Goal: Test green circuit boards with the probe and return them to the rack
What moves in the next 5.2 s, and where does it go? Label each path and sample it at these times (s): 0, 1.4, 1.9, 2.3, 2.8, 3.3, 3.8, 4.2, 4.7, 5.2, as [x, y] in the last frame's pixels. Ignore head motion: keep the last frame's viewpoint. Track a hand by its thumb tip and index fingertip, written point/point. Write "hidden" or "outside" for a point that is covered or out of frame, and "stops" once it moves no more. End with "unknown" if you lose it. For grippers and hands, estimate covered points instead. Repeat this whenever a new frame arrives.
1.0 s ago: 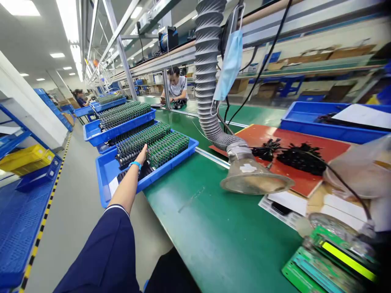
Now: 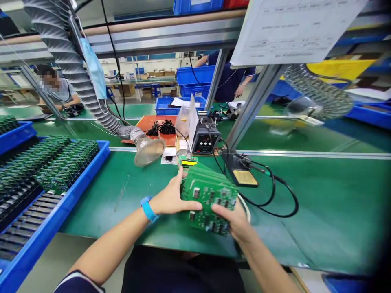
test probe with white cable: [245, 233] [245, 233] [245, 233] [233, 194] [228, 199] [230, 199] stops
stack of green circuit boards: [211, 194] [210, 233] [213, 235] stops
green circuit board: [209, 203] [210, 231] [213, 233] stops
left hand: [204, 211]/[187, 166] [208, 235]/[196, 224] [227, 279]/[218, 217] [222, 266]/[215, 219] [219, 263]/[219, 232] [220, 260]/[221, 257] [224, 282]/[215, 216] [223, 282]/[214, 215] [225, 279]/[214, 215] [227, 279]/[214, 215]
right hand: [211, 202]/[218, 184] [208, 222]/[202, 218] [240, 239]/[244, 241] [221, 194]/[225, 191] [218, 200]/[218, 197] [219, 200]/[220, 198] stops

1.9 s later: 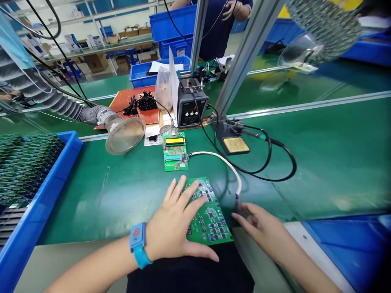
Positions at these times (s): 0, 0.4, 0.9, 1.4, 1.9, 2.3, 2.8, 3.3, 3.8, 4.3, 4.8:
test probe with white cable: [237, 205] [224, 171] [218, 176] [220, 177] [219, 178] [220, 178] [222, 178] [222, 179] [241, 205] [241, 207] [234, 208]
left hand: [220, 267]/[207, 199] [214, 248]/[205, 200] [211, 244]/[210, 213] [213, 242]/[213, 238] [217, 264]/[205, 199] [216, 263]/[204, 196] [218, 261]/[204, 196] [221, 262]/[204, 196] [217, 260]/[203, 197] stops
right hand: [232, 212]/[236, 211] [210, 174]/[214, 168] [207, 179]/[207, 175] [209, 179]/[209, 176] [209, 179]/[209, 177] [209, 179]/[210, 177] [210, 179]/[211, 177] [209, 179]/[211, 176] [227, 206]/[226, 203] [226, 207]/[226, 204] [220, 208]/[220, 206]

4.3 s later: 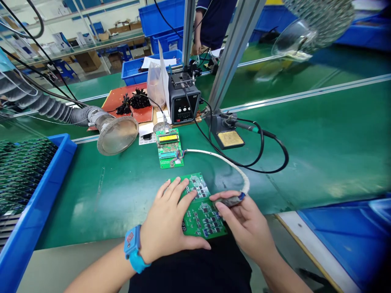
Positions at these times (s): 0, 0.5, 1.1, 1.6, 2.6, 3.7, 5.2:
test probe with white cable: [232, 200] [226, 202] [229, 201] [230, 201] [230, 201] [212, 170] [209, 171]
left hand: [211, 254]/[197, 193] [212, 252]/[197, 193] [217, 255]/[198, 193] [211, 259]/[195, 192] [208, 257]/[197, 193] [184, 211]/[181, 188] [212, 251]/[203, 229]
right hand: [219, 202]/[219, 199] [213, 203]/[213, 200] [217, 203]/[216, 200] [216, 203]/[216, 200] [216, 202]/[216, 201] [202, 173]/[202, 165] [199, 174]/[200, 171]

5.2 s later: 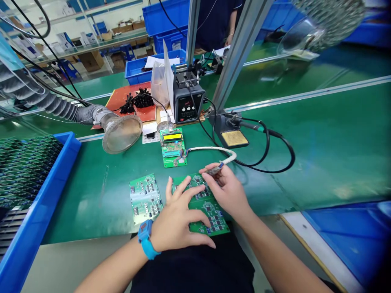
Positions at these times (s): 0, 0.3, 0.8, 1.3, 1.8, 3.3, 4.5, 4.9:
test probe with white cable: [214, 170] [215, 170] [216, 170] [218, 170] [230, 198] [231, 201] [232, 200] [221, 171]
green circuit board: [201, 207] [201, 207] [201, 207] [201, 207] [201, 207] [201, 207] [201, 207] [153, 197]
left hand: [217, 249]/[208, 228] [218, 246]/[211, 231] [216, 241]/[207, 213] [215, 242]/[207, 214] [214, 242]/[207, 214] [204, 200]/[200, 178] [216, 250]/[196, 180] [155, 232]/[148, 175]
right hand: [204, 173]/[205, 169] [204, 173]/[205, 170] [204, 173]/[205, 170] [207, 174]/[209, 168] [219, 201]/[217, 194] [219, 202]/[218, 199] [220, 202]/[219, 199] [210, 173]/[211, 167]

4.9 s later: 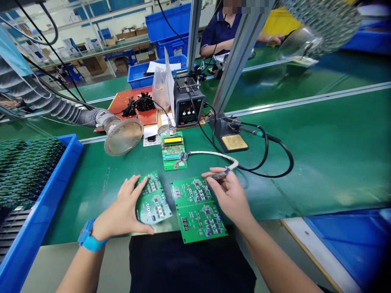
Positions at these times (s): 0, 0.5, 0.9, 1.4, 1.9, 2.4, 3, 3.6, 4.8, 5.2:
test probe with white cable: [221, 175] [213, 174] [215, 175] [216, 175] [215, 174] [215, 175] [215, 174] [227, 181] [227, 203] [228, 204]
green circuit board: [153, 199] [142, 201] stops
left hand: [154, 235]/[148, 178] [208, 245]/[196, 190] [210, 233]/[200, 197] [211, 234]/[199, 198] [212, 242]/[198, 195] [211, 246]/[210, 232] [212, 246]/[209, 231] [211, 249]/[201, 219] [211, 251]/[201, 206] [219, 244]/[205, 187]
right hand: [209, 177]/[210, 171] [203, 177]/[203, 171] [204, 177]/[204, 174] [204, 177]/[206, 175] [204, 176]/[206, 174] [204, 177]/[206, 174] [204, 177]/[205, 174] [214, 183]/[216, 178] [214, 205]/[214, 204] [216, 206]/[214, 203]

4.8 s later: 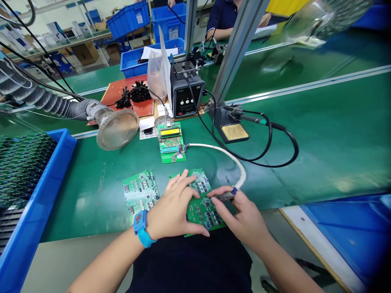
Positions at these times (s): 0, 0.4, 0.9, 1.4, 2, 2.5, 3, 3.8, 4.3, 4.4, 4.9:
test probe with white cable: [227, 195] [228, 196] [227, 196] [227, 195] [228, 196] [228, 196] [216, 166] [209, 166] stops
green circuit board: [198, 202] [198, 202] [198, 202] [198, 202] [198, 202] [198, 202] [147, 197] [139, 198] stops
left hand: [211, 243]/[200, 199] [218, 236]/[204, 180] [223, 225]/[209, 177] [222, 229]/[199, 173] unknown
right hand: [214, 197]/[213, 196] [215, 199]/[213, 195] [215, 197]/[213, 195] [215, 197]/[214, 195] [215, 198]/[214, 195] [215, 199]/[214, 195] [205, 169]/[205, 164] [199, 169]/[199, 167] stops

